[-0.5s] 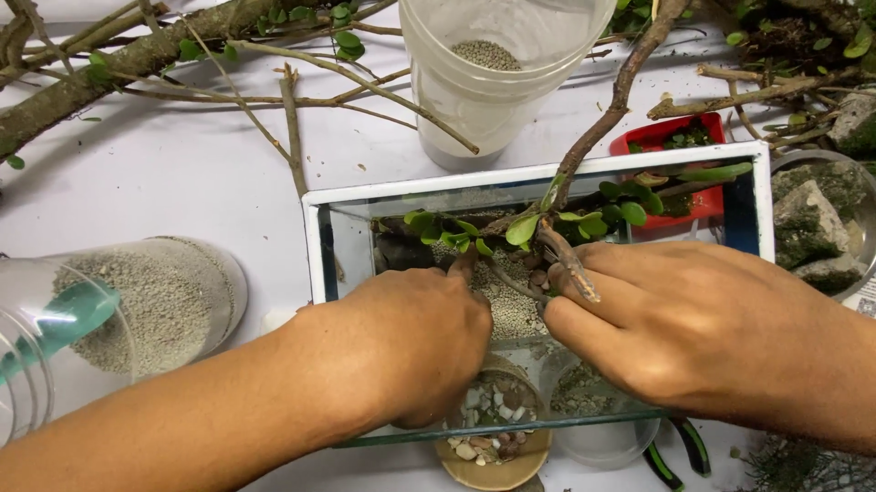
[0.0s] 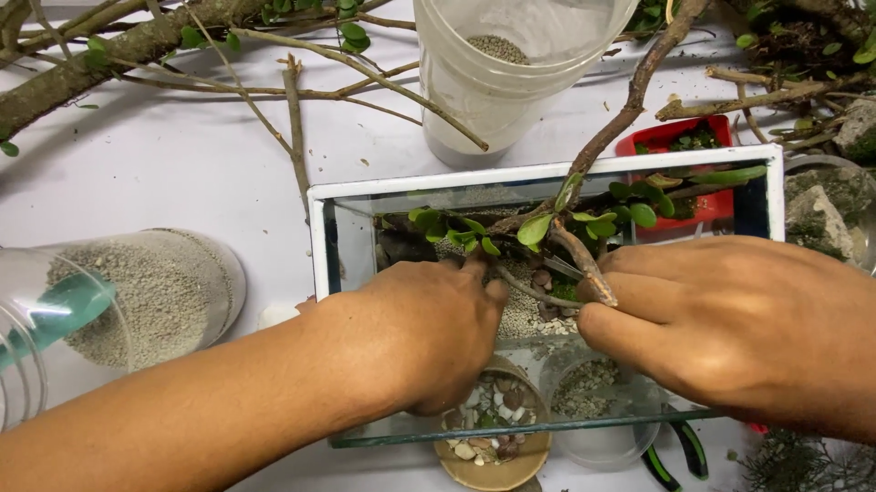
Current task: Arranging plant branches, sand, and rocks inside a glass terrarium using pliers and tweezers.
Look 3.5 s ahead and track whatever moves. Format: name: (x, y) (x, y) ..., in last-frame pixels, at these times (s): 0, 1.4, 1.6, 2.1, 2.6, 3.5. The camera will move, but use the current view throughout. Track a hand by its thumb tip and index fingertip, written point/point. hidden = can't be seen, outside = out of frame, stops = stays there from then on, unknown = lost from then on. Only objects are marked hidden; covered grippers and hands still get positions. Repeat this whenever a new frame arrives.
left hand: (451, 367)/(489, 306) (465, 368)/(473, 353) (468, 368)/(467, 351) (463, 358)/(459, 352) (460, 359)/(456, 360) (472, 363)/(466, 356)
right hand: (613, 313)/(626, 335) (603, 315)/(605, 330) (599, 309)/(592, 314) (592, 300)/(605, 313) (636, 320)/(625, 325) (609, 309)/(630, 336)

